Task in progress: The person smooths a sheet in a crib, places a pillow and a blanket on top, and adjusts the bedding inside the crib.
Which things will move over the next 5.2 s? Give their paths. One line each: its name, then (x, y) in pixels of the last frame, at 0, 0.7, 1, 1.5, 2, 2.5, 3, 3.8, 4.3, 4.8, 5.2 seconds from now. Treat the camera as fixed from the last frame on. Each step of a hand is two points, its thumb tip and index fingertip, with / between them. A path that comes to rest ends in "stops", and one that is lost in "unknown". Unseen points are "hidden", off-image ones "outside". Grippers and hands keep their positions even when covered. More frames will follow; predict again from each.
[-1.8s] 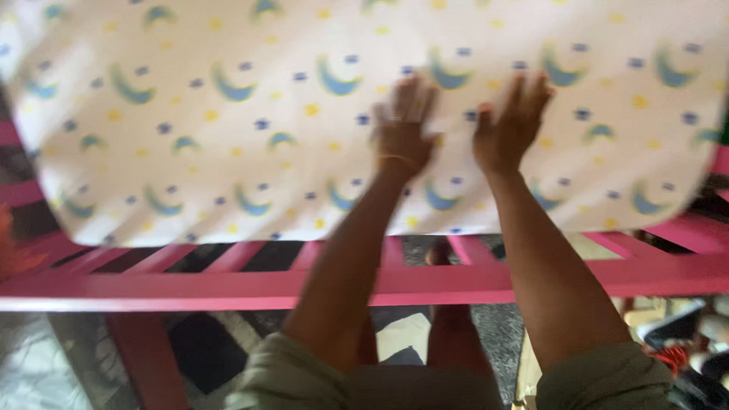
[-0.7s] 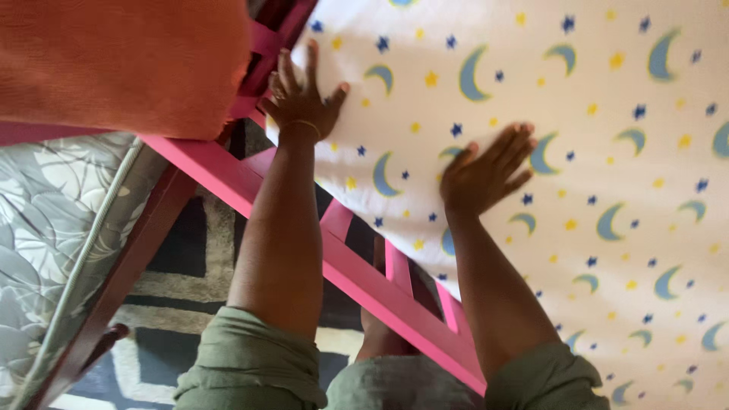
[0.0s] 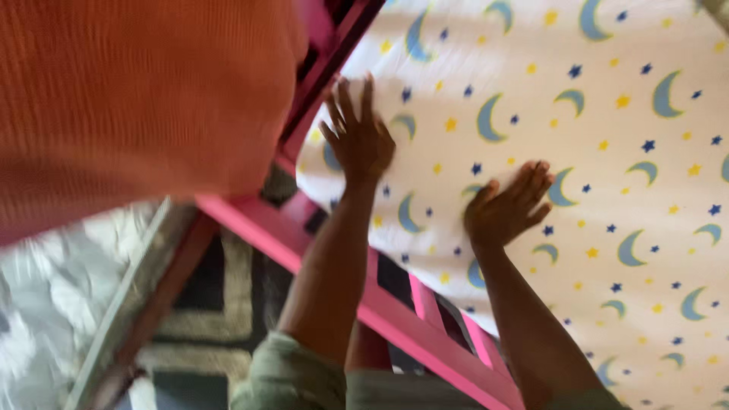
left hand: (377, 119)/(360, 81) (431, 22)/outside outside outside outside outside outside outside (393, 3)/(380, 17) (376, 42)/(380, 32) (387, 21)/(394, 7)
right hand: (495, 184)/(534, 169) (503, 14)/outside (507, 19)/outside (510, 13)/outside (509, 13)/outside (506, 17)/outside (508, 14)/outside (508, 18)/outside stops

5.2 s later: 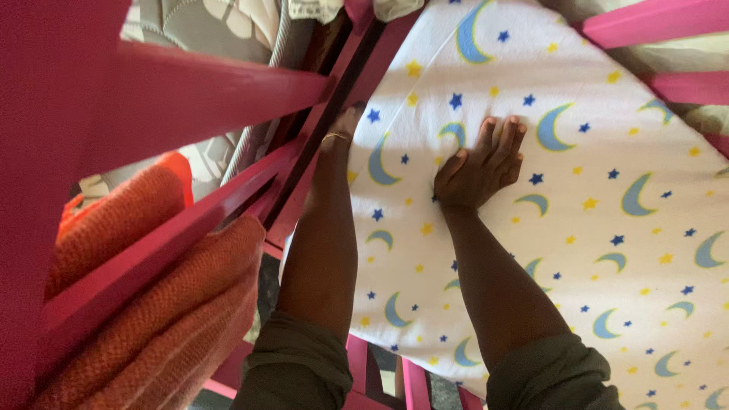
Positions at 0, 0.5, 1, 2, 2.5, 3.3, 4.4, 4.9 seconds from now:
left hand: (354, 101)/(361, 84) (360, 98)/(363, 91) (376, 88)/(378, 82) (327, 149)/(333, 152) (327, 151)/(325, 155) (317, 190)/(314, 189) (321, 169)/(309, 152) (407, 207)/(396, 169)
right hand: (467, 150)/(494, 120) (467, 153)/(495, 123) (466, 152)/(493, 122) (464, 153)/(491, 123) (464, 157)/(490, 129) (442, 172)/(469, 138) (440, 229)/(455, 210) (440, 227)/(457, 207)

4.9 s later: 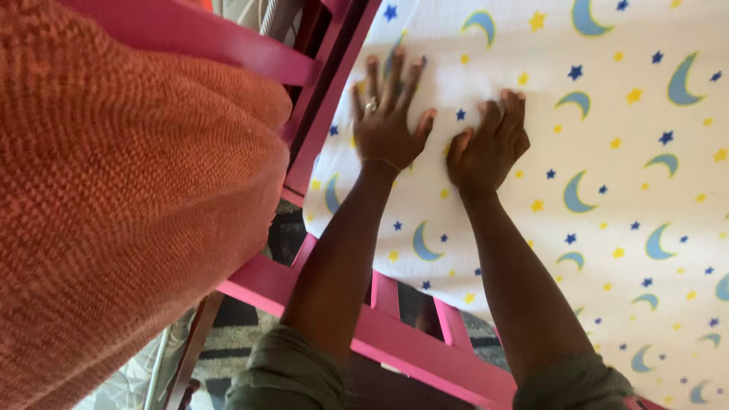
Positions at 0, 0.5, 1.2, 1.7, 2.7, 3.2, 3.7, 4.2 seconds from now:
left hand: (432, 113)/(419, 62) (422, 114)/(392, 60) (422, 118)/(392, 64) (421, 119)/(390, 63) (420, 121)/(392, 65) stops
right hand: (469, 132)/(487, 105) (653, 164)/(701, 167) outside (571, 51)/(622, 27) (508, 9)/outside outside (505, 112)/(549, 83) (461, 158)/(495, 128)

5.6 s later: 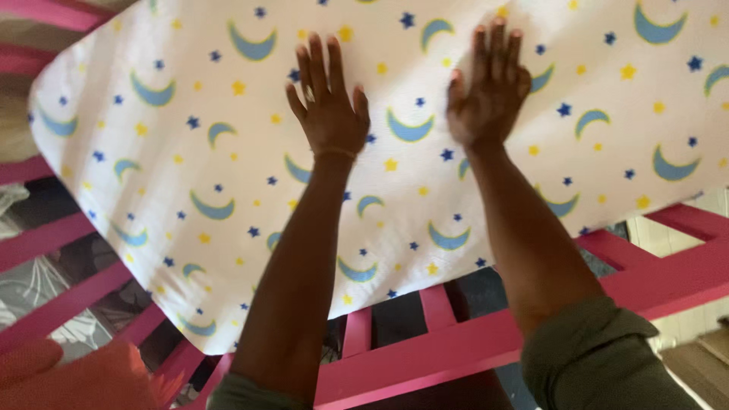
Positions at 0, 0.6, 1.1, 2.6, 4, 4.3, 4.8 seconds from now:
left hand: (355, 87)/(328, 37) (365, 13)/outside (366, 9)/outside outside outside outside outside
right hand: (455, 68)/(482, 25) (458, 68)/(480, 26) outside outside outside outside outside

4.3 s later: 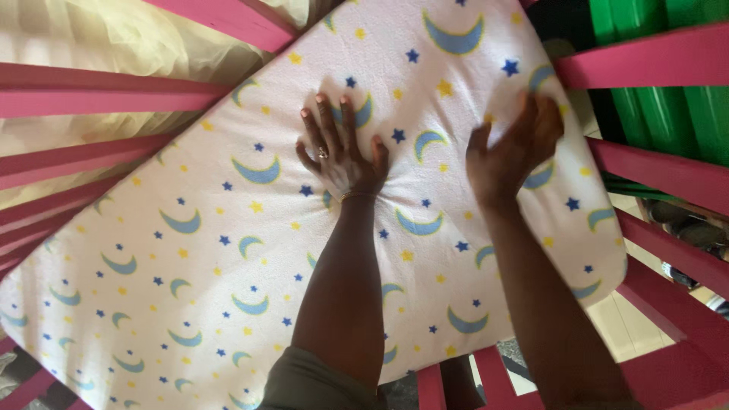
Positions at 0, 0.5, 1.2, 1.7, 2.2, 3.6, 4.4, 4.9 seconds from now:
left hand: (375, 133)/(342, 93) (374, 137)/(343, 94) (375, 136)/(343, 94) (376, 133)/(342, 92) (385, 177)/(357, 140) outside outside outside
right hand: (498, 127)/(532, 102) (502, 90)/(538, 68) (506, 87)/(555, 39) (420, 189)/(427, 149) (404, 187)/(417, 148) outside outside outside

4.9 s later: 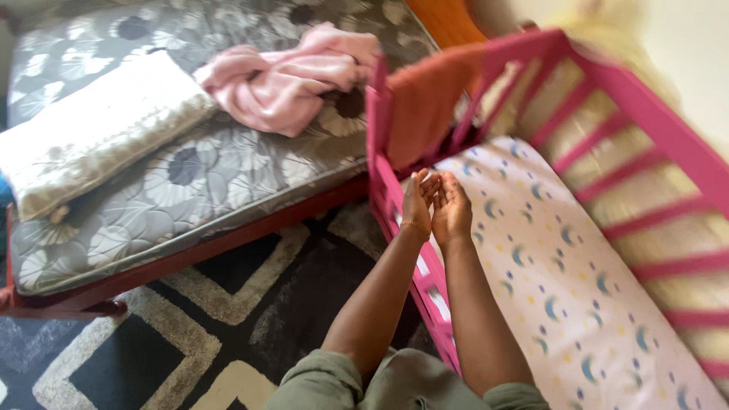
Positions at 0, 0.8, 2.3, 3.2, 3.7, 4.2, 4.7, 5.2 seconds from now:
white and beige triangle-patterned pillow: (102, 131) (102, 131) (102, 131) (102, 131) (124, 131) (109, 124) (100, 130) (106, 110)
left hand: (414, 176)/(428, 171) (267, 133)/(279, 126) (94, 120)/(109, 117) (91, 157)/(109, 164) (107, 174)/(123, 180) (99, 156)/(102, 156) (58, 142)/(58, 139) outside/(4, 132)
right hand: (456, 181)/(447, 172) (289, 127)/(285, 123) (111, 106)/(112, 106) (142, 85)/(152, 100) (150, 100)/(152, 116) (149, 120)/(157, 137) (137, 83)/(153, 98) (102, 53)/(101, 61)

